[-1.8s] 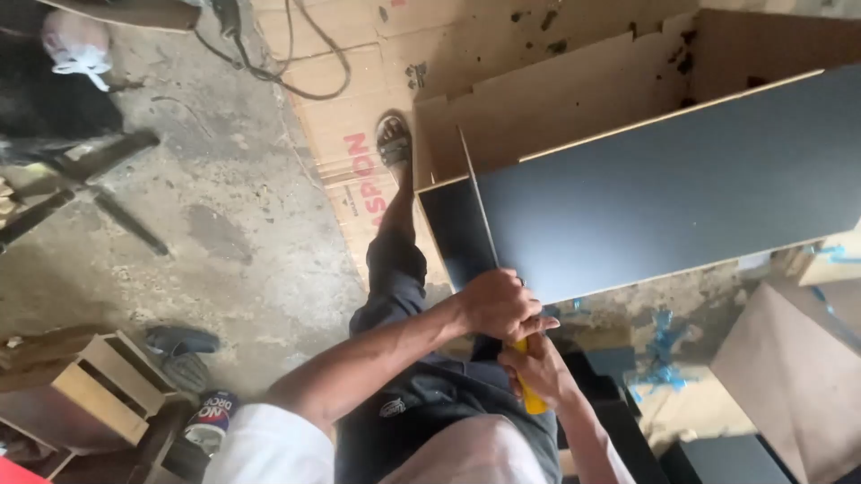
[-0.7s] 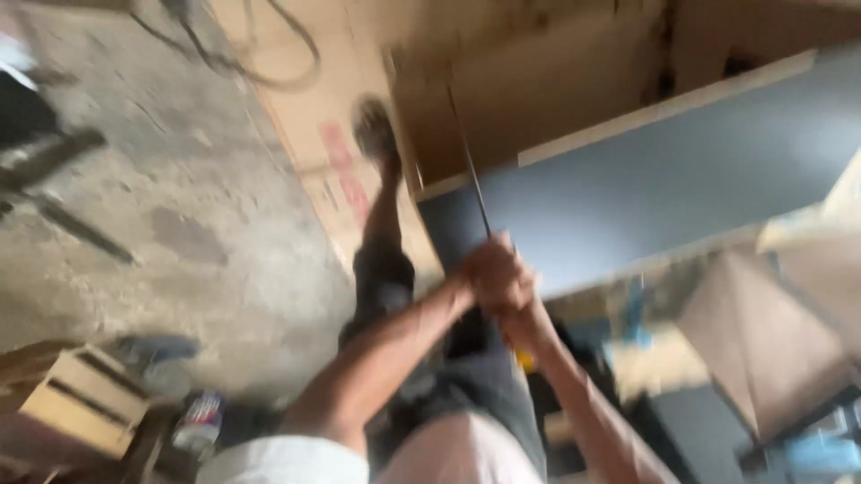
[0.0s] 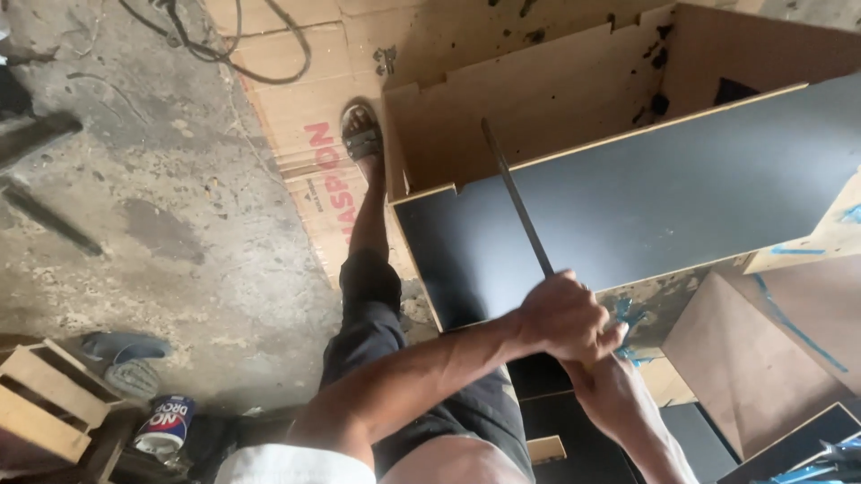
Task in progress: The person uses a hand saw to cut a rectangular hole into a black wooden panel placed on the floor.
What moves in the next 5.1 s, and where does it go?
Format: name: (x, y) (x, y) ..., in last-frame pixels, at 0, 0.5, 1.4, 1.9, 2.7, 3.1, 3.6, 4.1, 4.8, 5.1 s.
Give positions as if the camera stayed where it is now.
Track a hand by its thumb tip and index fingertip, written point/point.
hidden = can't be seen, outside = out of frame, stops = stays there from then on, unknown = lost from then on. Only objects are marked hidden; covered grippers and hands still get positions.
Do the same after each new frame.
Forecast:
hand saw with yellow handle: (546, 266) (533, 226) (491, 283) (503, 298) (513, 297) (483, 190) (533, 299) (496, 181) (505, 188) (524, 250)
black wooden box: (612, 168) (612, 168) (612, 168) (615, 161) (614, 160) (608, 155) (623, 159) (640, 157) (635, 169) (624, 175)
left hand: (621, 331)/(574, 346) (594, 278)/(571, 280) (573, 355)/(508, 354) (484, 231)/(424, 165) (477, 234)/(434, 187) (466, 171)/(440, 171) (476, 210)/(434, 188) (494, 199)/(442, 180) (483, 222)/(438, 180) (473, 224)/(438, 180)
right hand: (565, 357)/(577, 382) (555, 311)/(568, 313) (513, 372)/(509, 373) (520, 353)/(522, 377) (530, 355)/(536, 385) (494, 235)/(487, 238) (552, 351)/(569, 391) (511, 201)/(523, 253) (527, 216)/(552, 245) (545, 282)/(563, 350)

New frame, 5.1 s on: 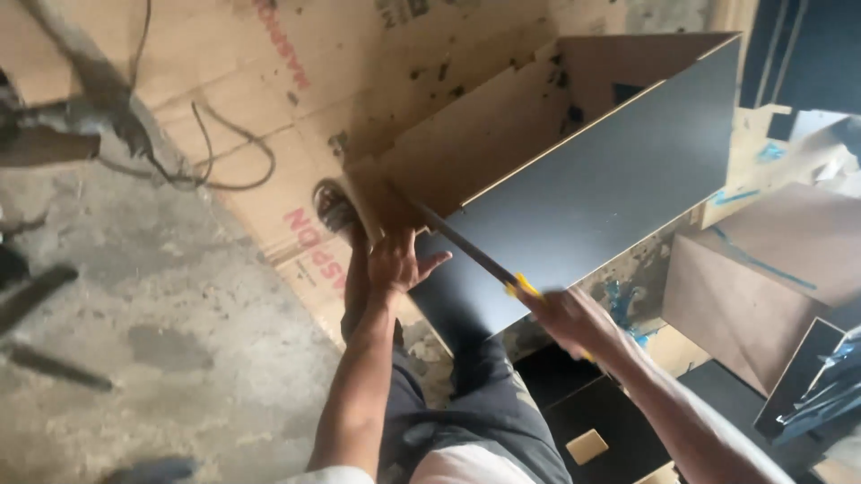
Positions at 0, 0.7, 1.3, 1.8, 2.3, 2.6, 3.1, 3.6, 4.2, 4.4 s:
hand saw with yellow handle: (495, 269) (478, 288) (539, 271) (504, 269) (504, 250) (505, 303) (475, 244) (492, 262) (596, 352) (609, 368)
black wooden box: (558, 181) (564, 205) (536, 206) (534, 204) (547, 208) (544, 203) (547, 206) (562, 201) (577, 211) (587, 207)
left hand: (450, 260)/(411, 234) (452, 256)/(409, 235) (407, 227)/(401, 244) (405, 230)/(399, 245) (405, 233)/(404, 247) (403, 233)/(400, 248) (404, 233)/(403, 249) (402, 232)/(402, 247) (420, 243)/(405, 226) (458, 239)/(426, 243)
right hand: (518, 289)/(552, 338) (490, 309)/(486, 331) (548, 289)/(548, 287) (505, 271)/(531, 288) (504, 251)/(526, 271) (498, 322)/(487, 274) (485, 260)/(461, 221) (505, 277)/(475, 237) (587, 389)/(596, 338) (595, 397)/(610, 354)

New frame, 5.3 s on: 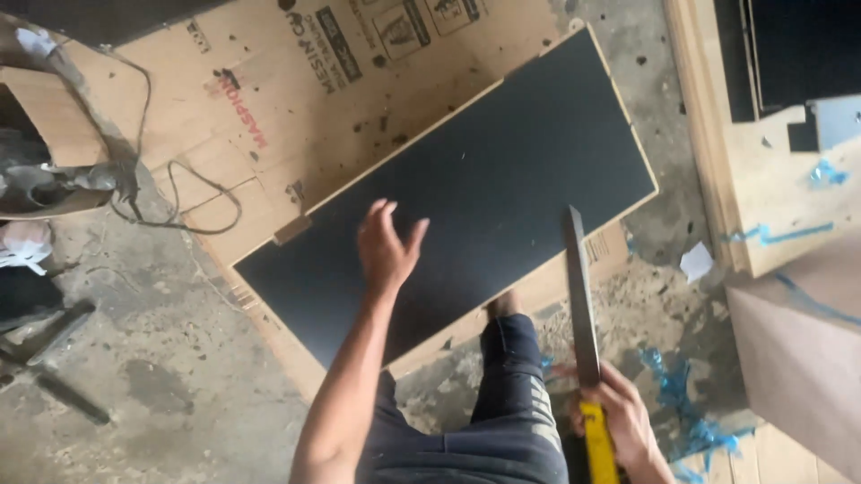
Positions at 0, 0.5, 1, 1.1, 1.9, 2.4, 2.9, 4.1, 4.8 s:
hand saw with yellow handle: (587, 356) (555, 129) (545, 129) (551, 121) (573, 81) (546, 106) (573, 74) (562, 93) (603, 82)
black wooden box: (451, 208) (469, 166) (454, 180) (451, 183) (424, 194) (420, 183) (423, 182) (420, 194) (426, 182)
left hand: (423, 222)/(392, 204) (547, 62)/(492, 74) (526, 73)/(487, 93) (519, 73)/(486, 97) (471, 84)/(460, 97) (468, 76)/(462, 96) (467, 80)/(463, 95) (468, 86)/(465, 100) (470, 79)/(465, 99)
right hand: (583, 390)/(559, 369) (553, 133)/(555, 134) (545, 142)/(546, 126) (542, 115)/(550, 129) (556, 84)/(572, 108) (537, 117)/(541, 116) (556, 77)/(579, 100) (556, 96)/(553, 96) (620, 100)/(610, 92)

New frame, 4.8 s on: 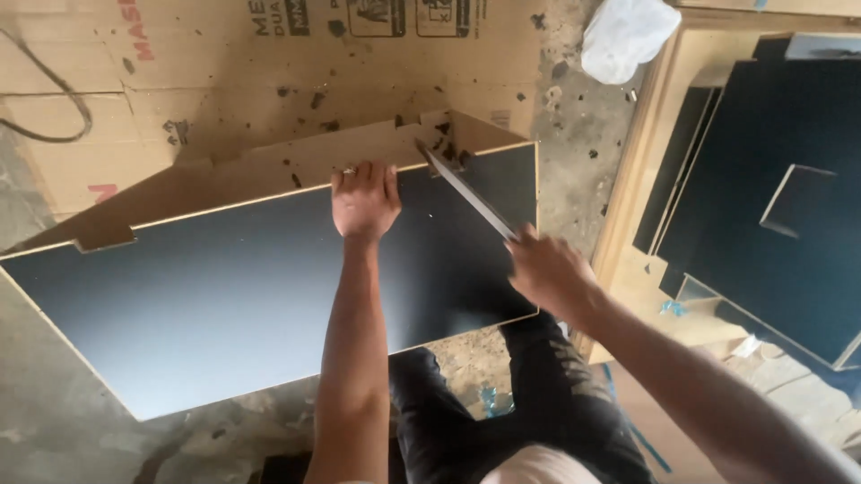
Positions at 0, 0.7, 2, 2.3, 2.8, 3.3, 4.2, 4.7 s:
hand saw with yellow handle: (518, 242) (564, 223) (596, 198) (563, 101) (601, 187) (549, 174) (559, 262) (451, 236)
black wooden box: (296, 262) (286, 267) (303, 276) (305, 272) (313, 271) (309, 288) (301, 284) (299, 277)
right hand: (523, 273)/(520, 252) (570, 256)/(575, 230) (594, 227)/(590, 205) (555, 113)/(528, 93) (600, 216)/(589, 201) (584, 191)/(523, 168) (540, 269)/(514, 215) (432, 234)/(434, 196)

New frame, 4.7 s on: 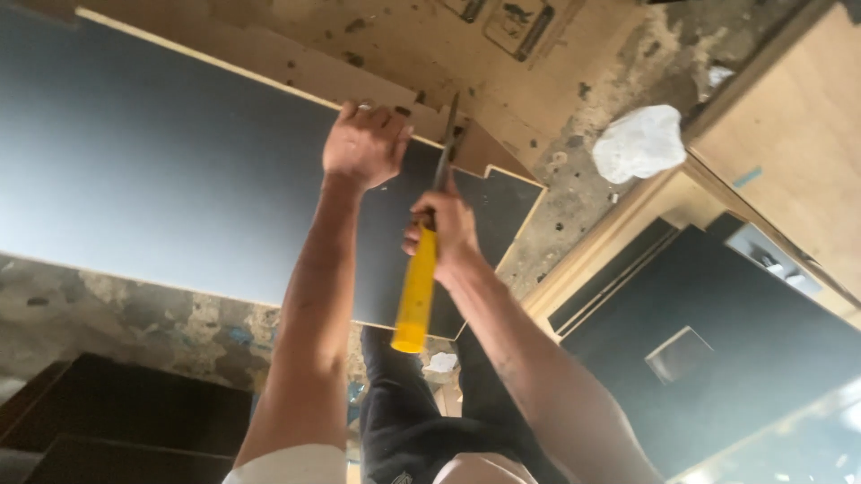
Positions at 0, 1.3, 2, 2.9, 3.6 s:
hand saw with yellow handle: (430, 222) (470, 273) (489, 302) (647, 305) (571, 384)
black wooden box: (249, 175) (211, 170) (241, 162) (275, 195) (254, 276)
left hand: (410, 128)/(397, 128) (405, 140)/(398, 132) (413, 138)/(397, 140) (455, 159)/(457, 151) (437, 273)/(435, 284)
right hand: (417, 210)/(433, 176) (455, 257)/(464, 207) (470, 303)/(474, 235) (639, 273)/(671, 223) (557, 399)/(583, 363)

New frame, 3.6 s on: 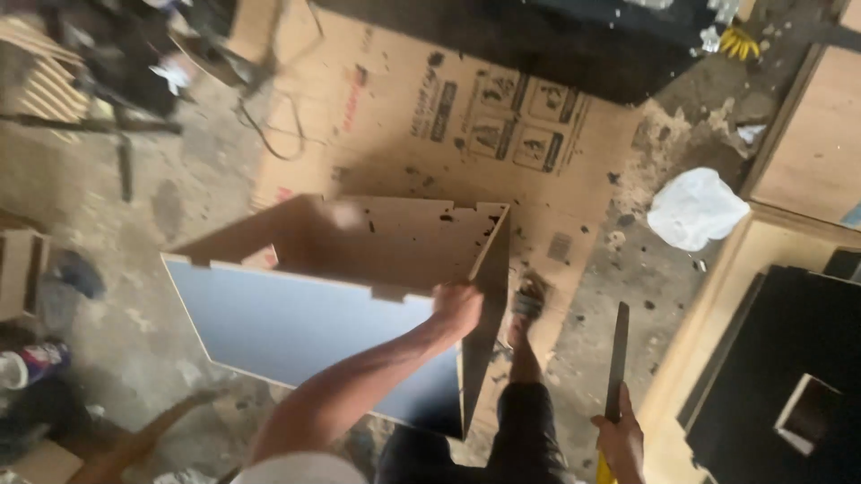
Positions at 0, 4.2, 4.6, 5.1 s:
hand saw with yellow handle: (613, 403) hidden (199, 412) (75, 324)
black wooden box: (343, 302) (230, 217) (275, 223) (293, 201)
left hand: (466, 304)/(466, 313) (174, 291)/(214, 257) (230, 43)/(275, 81) (307, 62)/(312, 126)

